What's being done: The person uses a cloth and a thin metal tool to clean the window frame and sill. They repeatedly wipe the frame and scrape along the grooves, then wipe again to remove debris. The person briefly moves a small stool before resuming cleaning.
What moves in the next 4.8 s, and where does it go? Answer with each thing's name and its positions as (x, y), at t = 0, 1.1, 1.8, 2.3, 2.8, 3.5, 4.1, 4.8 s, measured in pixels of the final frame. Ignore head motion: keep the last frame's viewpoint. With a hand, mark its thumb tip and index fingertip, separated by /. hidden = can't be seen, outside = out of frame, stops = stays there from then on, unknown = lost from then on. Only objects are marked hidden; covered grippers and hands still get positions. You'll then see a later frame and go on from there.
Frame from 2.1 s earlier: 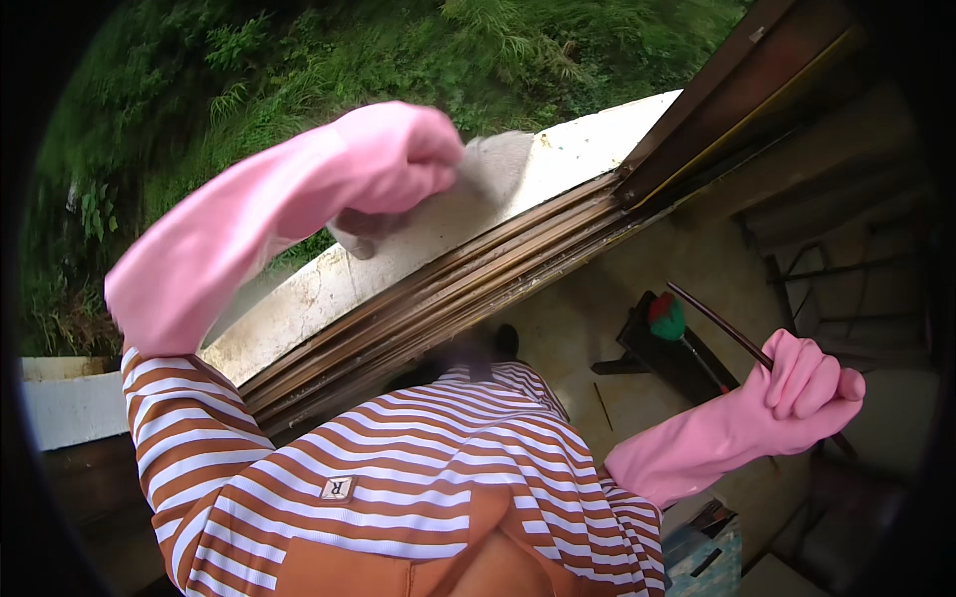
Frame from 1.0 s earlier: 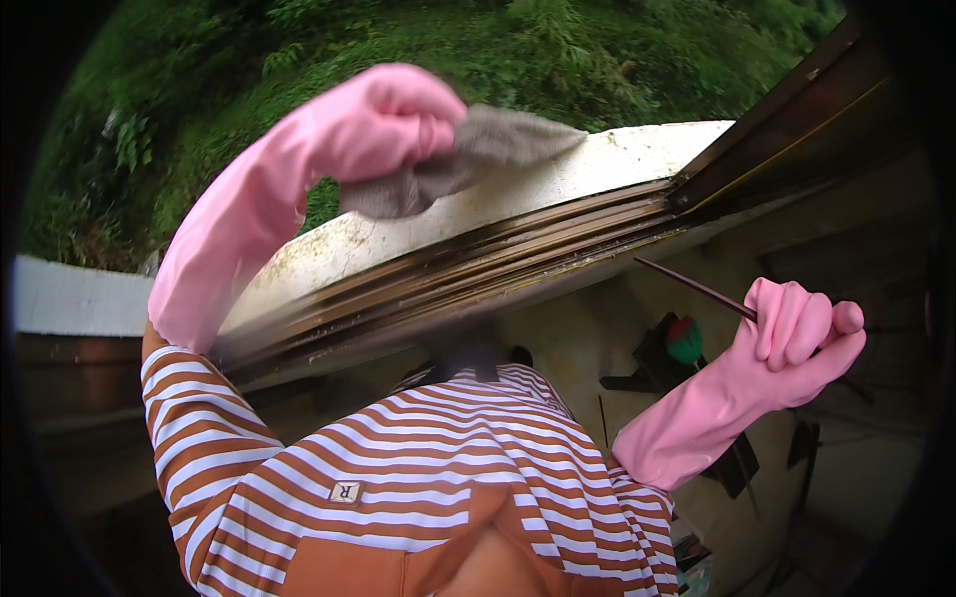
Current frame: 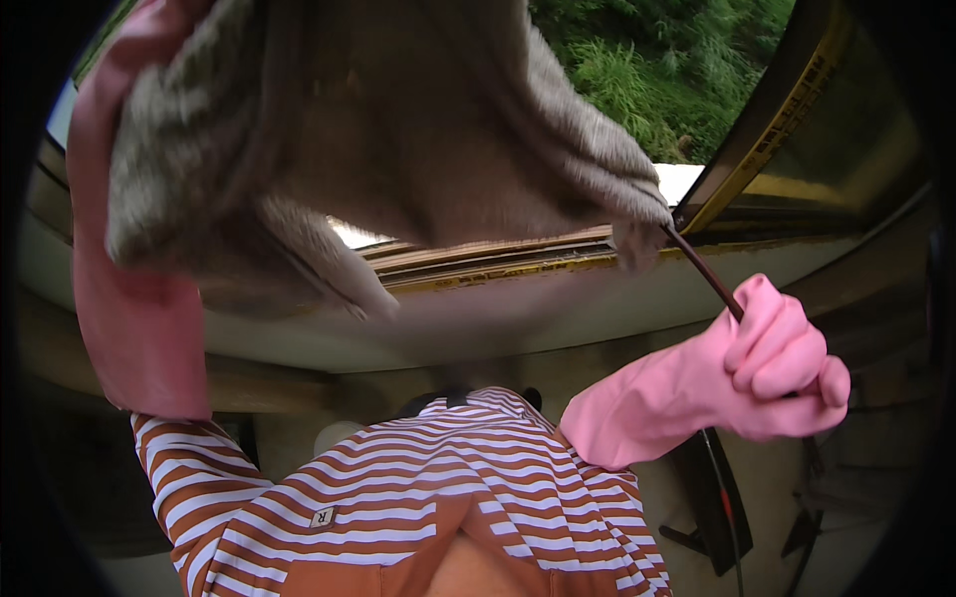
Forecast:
gray cleaning cloth: (381, 134) (558, 272) (548, 266) (489, 280) (490, 271) (384, 296) (369, 263) (431, 292)
thin dark brown stick tool: (732, 306) (757, 276) (719, 259) (618, 268) (693, 261) (474, 256) (624, 280) (692, 203)
left hand: (234, 80)/(301, 61) (497, 279)/(493, 267) (460, 296)/(473, 247) (452, 288)/(444, 260) (461, 284)/(445, 277) (354, 308)/(353, 288) (307, 301)/(310, 263) (356, 326)/(349, 295)
right hand: (837, 385)/(811, 406) (829, 263)/(806, 235) (790, 208)/(772, 209) (688, 216)/(647, 205) (782, 222)/(773, 230) (516, 237)/(507, 229) (647, 329)/(624, 322) (776, 209)/(754, 182)

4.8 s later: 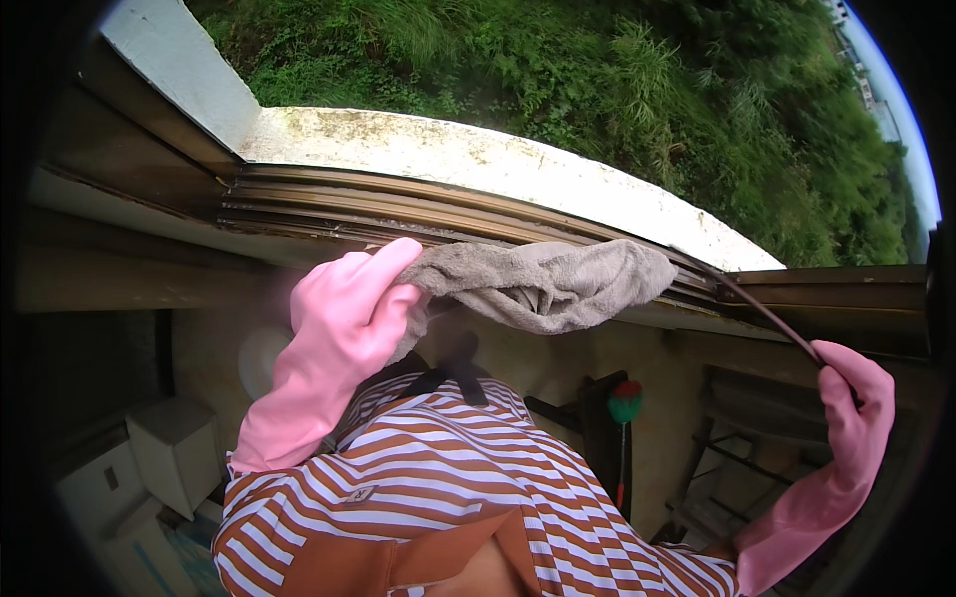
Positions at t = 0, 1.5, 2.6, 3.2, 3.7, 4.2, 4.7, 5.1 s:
gray cleaning cloth: (530, 284) (402, 212) (646, 251) (569, 196) (607, 276) (559, 204) (689, 264) (635, 206)
thin dark brown stick tool: (777, 321) (560, 214) hidden (584, 246) (756, 296) (809, 241) (825, 402) (821, 394)
left hand: (408, 286)/(414, 246) (317, 310)/(307, 264) (710, 325)/(705, 314) (535, 252)/(524, 250) (623, 223)/(637, 216) (508, 225)/(526, 218) (736, 221)/(736, 222) (561, 218)/(572, 233)
right hand: (823, 369)/(822, 345) (595, 288)/(567, 270) (800, 352)/(780, 321) (648, 271)/(617, 247) (796, 324)/(786, 298) (824, 354)/(822, 321) (787, 471)/(795, 448) (783, 454)/(789, 429)

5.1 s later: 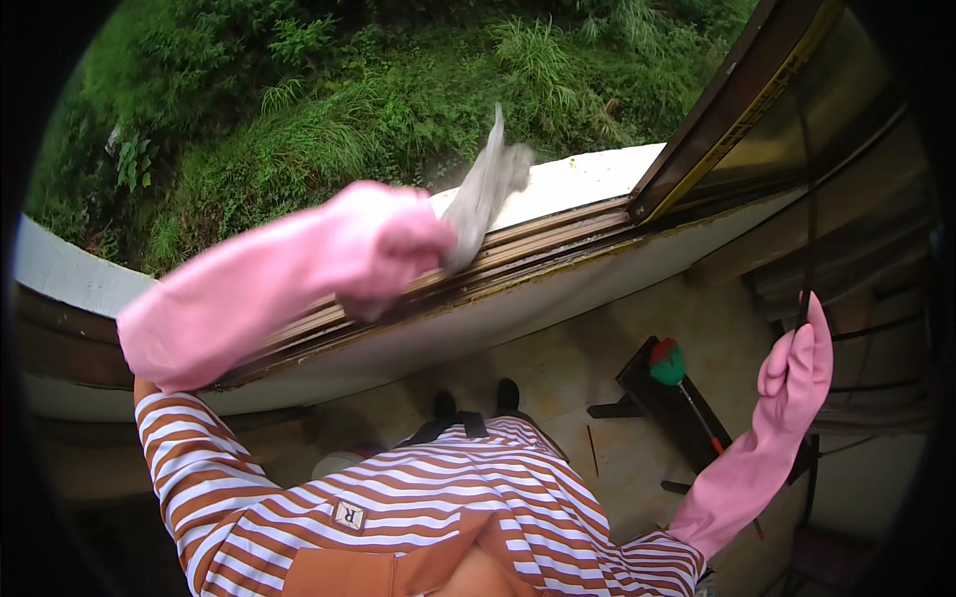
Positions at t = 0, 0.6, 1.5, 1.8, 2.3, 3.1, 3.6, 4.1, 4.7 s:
gray cleaning cloth: (471, 209) (577, 186) (320, 258) (325, 273) (332, 275) (332, 272) (375, 242) (305, 221) (312, 179)
thin dark brown stick tool: (811, 231) (827, 323) (669, 263) (633, 259) (709, 196) (689, 211) (695, 214) (553, 226) (561, 231)
left hand: (409, 266)/(435, 268) (600, 125)/(601, 119) (291, 242)/(302, 213) (272, 272)/(288, 244) (270, 278)/(287, 256) (280, 277)/(294, 247) (359, 286)/(371, 268) (274, 185)/(301, 157) (266, 143)/(285, 110)
right hand: (808, 328)/(803, 294) (816, 377)/(814, 339) (694, 345)/(706, 298) (768, 235)/(722, 241) (747, 139)/(736, 176) (758, 160)/(738, 190) (783, 189)/(754, 199) (657, 164)/(612, 201) (610, 243)/(579, 238)

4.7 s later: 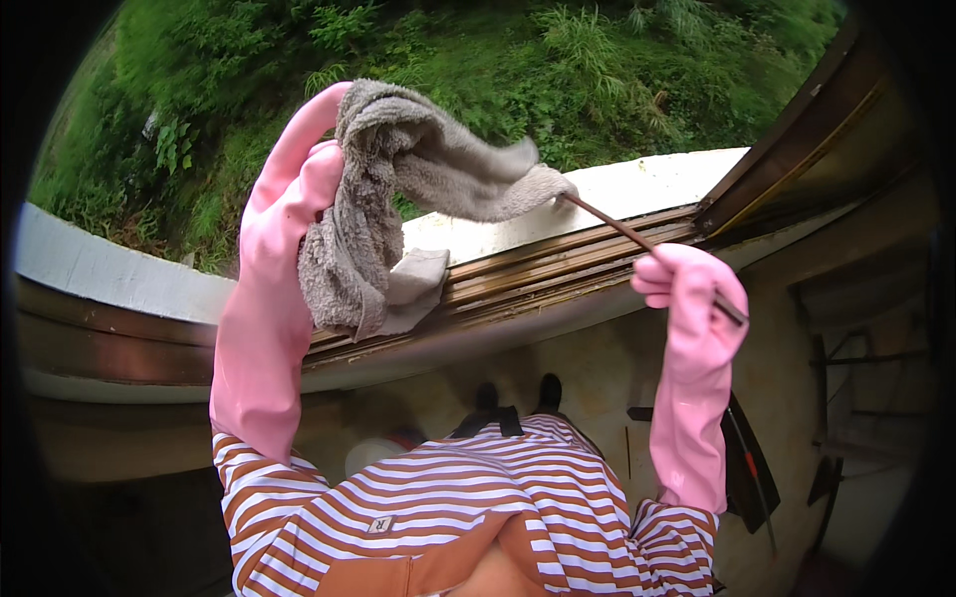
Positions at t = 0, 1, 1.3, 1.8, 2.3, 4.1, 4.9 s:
gray cleaning cloth: (385, 172) (434, 208) (557, 239) (537, 260) (520, 251) (537, 251) (497, 246)
thin dark brown stick tool: (645, 245) (664, 157) (798, 317) (681, 267) (637, 241) (379, 388) (576, 204)
left hand: (335, 131)/(352, 93) (371, 257)/(393, 155) (483, 276)/(506, 235) (451, 283)/(466, 262) (448, 300)/(466, 275) (391, 320)/(411, 293) (569, 147)/(589, 127)
right hand: (696, 265)/(660, 252) (705, 199)/(705, 208) (842, 386)/(823, 363) (774, 240)/(732, 257) (660, 163)/(667, 252) (400, 341)/(391, 329) (584, 192)/(572, 179)

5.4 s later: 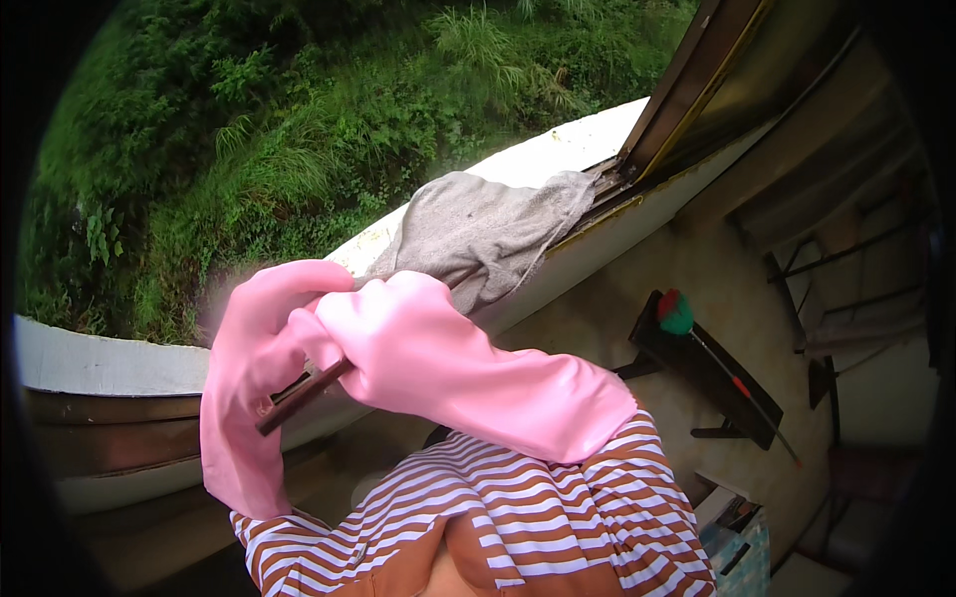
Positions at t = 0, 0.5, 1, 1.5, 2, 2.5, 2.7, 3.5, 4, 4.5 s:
gray cleaning cloth: (478, 234) (488, 226) (498, 282) (388, 271) (346, 267) (256, 214) (214, 253) (505, 259) (619, 189) (663, 167)
thin dark brown stick tool: (329, 378) (317, 370) (503, 233) (367, 258) (401, 479) (376, 439) (362, 427) (451, 411) (550, 262) (616, 254)
left hand: (331, 323)/(337, 281) (386, 292)/(395, 259) (498, 235)/(503, 234) (253, 111)/(274, 63) (205, 241)/(210, 191) (58, 231)/(79, 111) unknown
right hand: (336, 357)/(330, 336) (342, 344)/(349, 316) (500, 224)/(483, 214) (359, 211)/(347, 187) (336, 471)/(395, 457) (304, 484)/(356, 441) (306, 560)/(357, 517) (404, 376)/(438, 374) (546, 231)/(561, 216) (596, 218)/(611, 212)

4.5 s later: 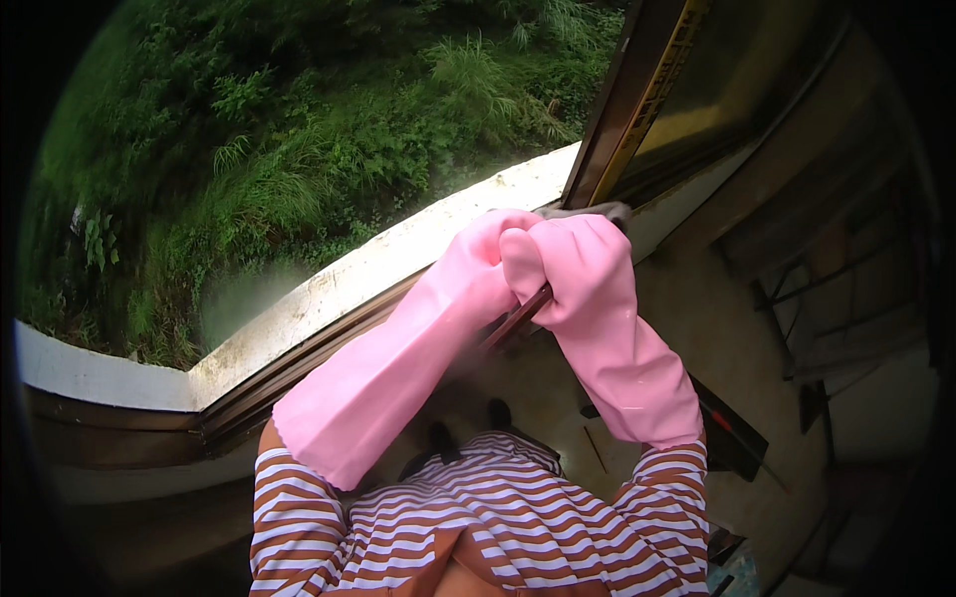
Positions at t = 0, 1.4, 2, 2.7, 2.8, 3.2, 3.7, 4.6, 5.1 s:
gray cleaning cloth: (595, 212) (382, 197) (416, 304) (435, 306) (415, 301) (388, 232) (196, 217) (468, 288) (272, 272)
thin dark brown stick tool: (530, 309) (563, 131) (628, 200) (460, 250) (465, 245) (685, 181) (777, 222) (762, 272) (726, 287)
left hand: (539, 269)/(542, 242) (248, 98)/(262, 62) (367, 269)/(387, 254) (414, 258)/(426, 250) (390, 238)/(402, 227) (289, 155)/(306, 126) (184, 101)/(205, 52) (519, 242)/(526, 240) (255, 234)/(283, 220)
right hand: (514, 271)/(523, 266) (438, 79)/(470, 112) (638, 109)/(618, 191) (469, 227)/(475, 233) (457, 204)/(467, 211) (591, 127)/(608, 176) (835, 174)/(798, 234) (764, 219)/(731, 246) (800, 247)/(758, 288)

